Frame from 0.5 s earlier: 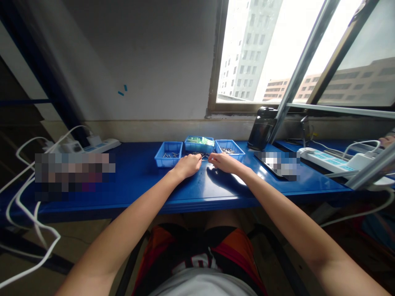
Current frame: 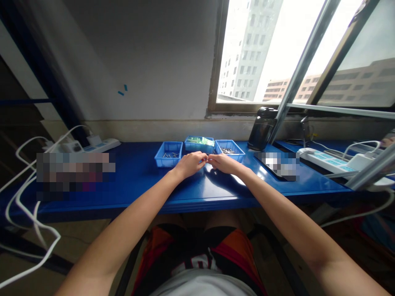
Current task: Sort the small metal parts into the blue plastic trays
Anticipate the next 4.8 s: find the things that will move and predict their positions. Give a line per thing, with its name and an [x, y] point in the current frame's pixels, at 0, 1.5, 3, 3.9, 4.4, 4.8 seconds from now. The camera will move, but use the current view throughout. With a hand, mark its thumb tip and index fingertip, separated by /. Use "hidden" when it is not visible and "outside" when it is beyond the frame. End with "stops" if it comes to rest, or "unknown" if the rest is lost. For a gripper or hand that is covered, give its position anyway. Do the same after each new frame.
left hand: [205, 162]/[207, 161] [200, 165]/[200, 166] [206, 162]/[205, 160] [203, 164]/[202, 163] stops

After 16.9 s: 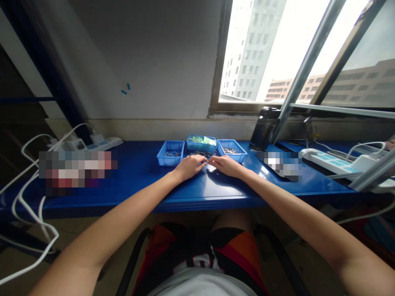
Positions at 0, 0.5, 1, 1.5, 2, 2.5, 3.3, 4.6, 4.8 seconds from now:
left hand: [206, 164]/[208, 163] [205, 167]/[205, 164] [205, 165]/[202, 166] [206, 164]/[207, 162] [205, 165]/[206, 164] [203, 166]/[205, 166] [202, 169]/[202, 168] stops
right hand: [211, 163]/[208, 165] [209, 166]/[208, 164] [212, 164]/[211, 166] [211, 162]/[211, 165] [212, 162]/[211, 163] [210, 169]/[208, 164] [212, 164]/[210, 164] [216, 157]/[215, 158] [227, 147]/[229, 149]

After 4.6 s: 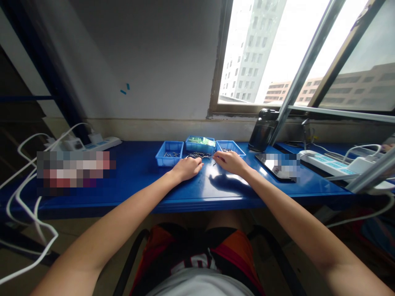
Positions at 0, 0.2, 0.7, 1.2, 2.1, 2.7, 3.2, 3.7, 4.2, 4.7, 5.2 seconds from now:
small metal pin: [215, 164] [215, 164] [215, 164] [215, 163] [214, 162] [214, 161] [214, 160] [213, 162] [212, 163] [207, 165] [206, 163]
right hand: [214, 158]/[214, 159] [226, 148]/[228, 150] [217, 155]/[215, 156] [212, 164]/[211, 163] [217, 164]/[218, 164] [220, 162]/[219, 163] [219, 162]/[217, 163] [224, 165]/[219, 164] [218, 165]/[212, 166] [209, 166]/[208, 165] [209, 164]/[210, 169]

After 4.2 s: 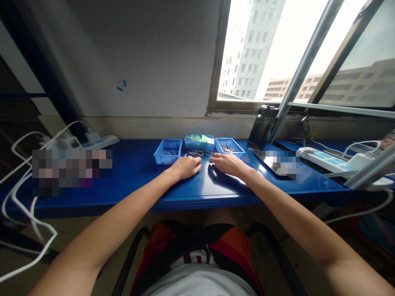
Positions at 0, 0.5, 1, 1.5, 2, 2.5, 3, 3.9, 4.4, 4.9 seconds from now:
right hand: [217, 163]/[211, 164] [208, 164]/[207, 163] [208, 162]/[209, 166] [208, 162]/[206, 166] [207, 163]/[206, 169] [211, 166]/[207, 167] [206, 165]/[207, 167] stops

